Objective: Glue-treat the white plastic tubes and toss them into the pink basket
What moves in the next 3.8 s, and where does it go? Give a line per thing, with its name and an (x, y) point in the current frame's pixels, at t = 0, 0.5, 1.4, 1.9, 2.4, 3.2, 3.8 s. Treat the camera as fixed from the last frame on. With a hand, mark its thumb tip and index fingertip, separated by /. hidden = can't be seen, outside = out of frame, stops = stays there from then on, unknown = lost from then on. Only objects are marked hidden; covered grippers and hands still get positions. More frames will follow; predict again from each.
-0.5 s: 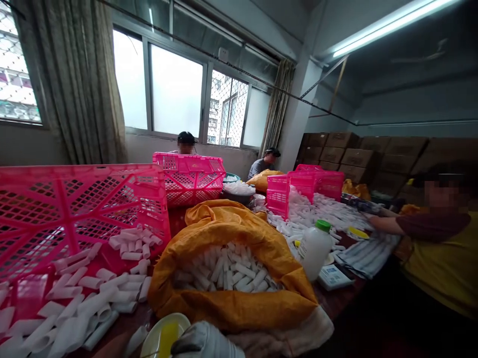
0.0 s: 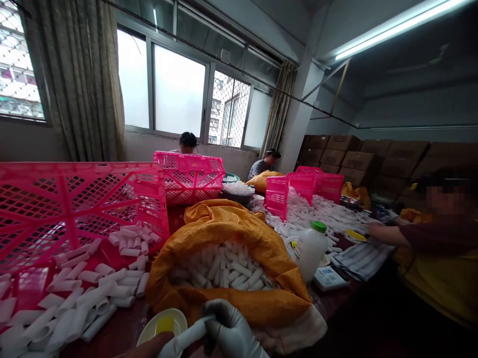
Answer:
white plastic tube: (195, 332) (202, 341) hidden hidden hidden hidden hidden
white plastic cap sleeve: hidden hidden hidden (115, 316) (121, 347) (131, 342) (129, 345)
white plastic tube: hidden hidden hidden hidden (216, 278) (163, 318) (162, 333)
right hand: (205, 319)/(204, 312) (198, 311)/(198, 328) unknown

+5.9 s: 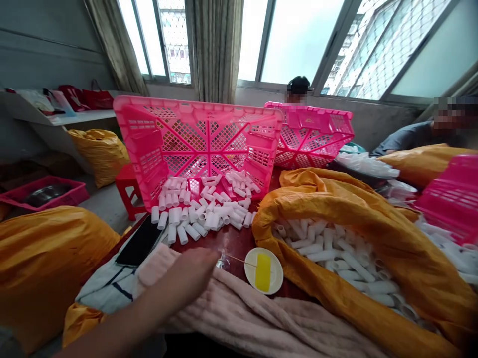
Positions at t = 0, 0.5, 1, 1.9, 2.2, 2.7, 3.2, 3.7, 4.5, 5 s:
white plastic cap sleeve: hidden (214, 236) (243, 253) (245, 252) (245, 254) (249, 258) (256, 269) (270, 297) hidden hidden
white plastic tube: hidden hidden (298, 238) (266, 271) (265, 281) (269, 257) (276, 264) (280, 295) hidden hidden
left hand: (213, 267)/(223, 263) (211, 241)/(214, 236) (244, 258)/(243, 255) (246, 260)/(242, 256) (246, 260)/(242, 258) (249, 263)/(248, 256) (260, 278)/(253, 272) (272, 310)/(262, 298) (233, 269)/(242, 261) (223, 246)/(227, 239)

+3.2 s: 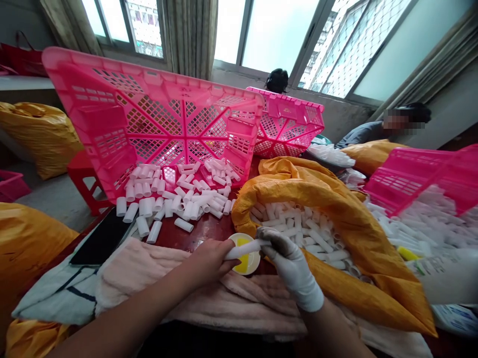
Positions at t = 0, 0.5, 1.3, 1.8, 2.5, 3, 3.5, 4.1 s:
white plastic cap sleeve: (233, 254) (246, 277) hidden hidden hidden hidden hidden hidden
white plastic tube: (252, 247) (255, 274) hidden hidden hidden hidden hidden hidden
white plastic cap sleeve: hidden hidden hidden (201, 229) (222, 241) (222, 246) (221, 244) (229, 246)
white plastic tube: hidden hidden hidden hidden (266, 229) (246, 247) (244, 256) (251, 244)
left hand: (237, 261)/(230, 257) (248, 288)/(239, 279) (210, 256)/(220, 248) (200, 235)/(204, 228) (221, 249)/(219, 250) (222, 249)/(218, 251) (222, 248)/(218, 250) (227, 250)/(229, 247)
right hand: (265, 247)/(264, 236) (254, 258)/(252, 272) unknown

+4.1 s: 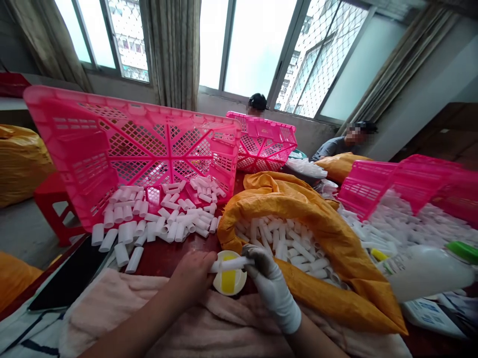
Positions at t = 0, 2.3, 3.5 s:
white plastic tube: hidden (251, 258) (229, 283)
left hand: (213, 271)/(215, 267) (203, 269)/(207, 264) (204, 267)/(206, 269)
right hand: (250, 267)/(250, 257) (259, 258)/(250, 252) (238, 297)/(229, 296)

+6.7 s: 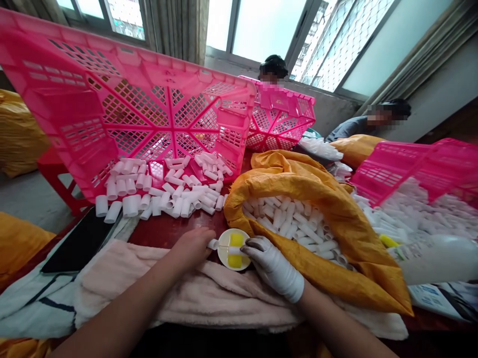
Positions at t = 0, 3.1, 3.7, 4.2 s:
white plastic cap sleeve: hidden (198, 233) (216, 235) (213, 236)
left hand: (207, 245)/(210, 247) (195, 239)/(198, 230) (215, 241)/(214, 238) (215, 242)/(215, 235)
right hand: (249, 251)/(239, 247) (271, 208)/(270, 206) (249, 246)/(238, 241) (250, 253)/(242, 246)

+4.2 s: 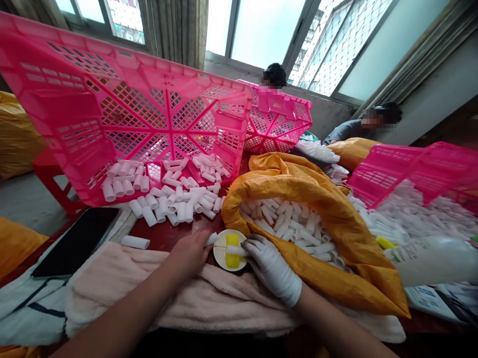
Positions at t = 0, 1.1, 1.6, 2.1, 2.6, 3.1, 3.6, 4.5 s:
white plastic cap sleeve: (211, 239) (239, 267) (277, 313) hidden hidden hidden hidden hidden
white plastic tube: (236, 251) (248, 263) (294, 312) hidden hidden hidden hidden hidden
white plastic cap sleeve: hidden hidden hidden (166, 233) (208, 242) (211, 241) (210, 241) (214, 266)
white plastic tube: hidden hidden hidden hidden (272, 218) (235, 243) (235, 250) (245, 254)
left hand: (213, 244)/(213, 238) (243, 276)/(229, 269) (211, 289)/(221, 275) (164, 241)/(168, 233) (212, 246)/(206, 247) (213, 245)/(207, 246) (213, 245)/(207, 245) (229, 270)/(229, 254)
right hand: (247, 256)/(240, 248) (247, 247)/(245, 260) (286, 298)/(276, 287) unknown

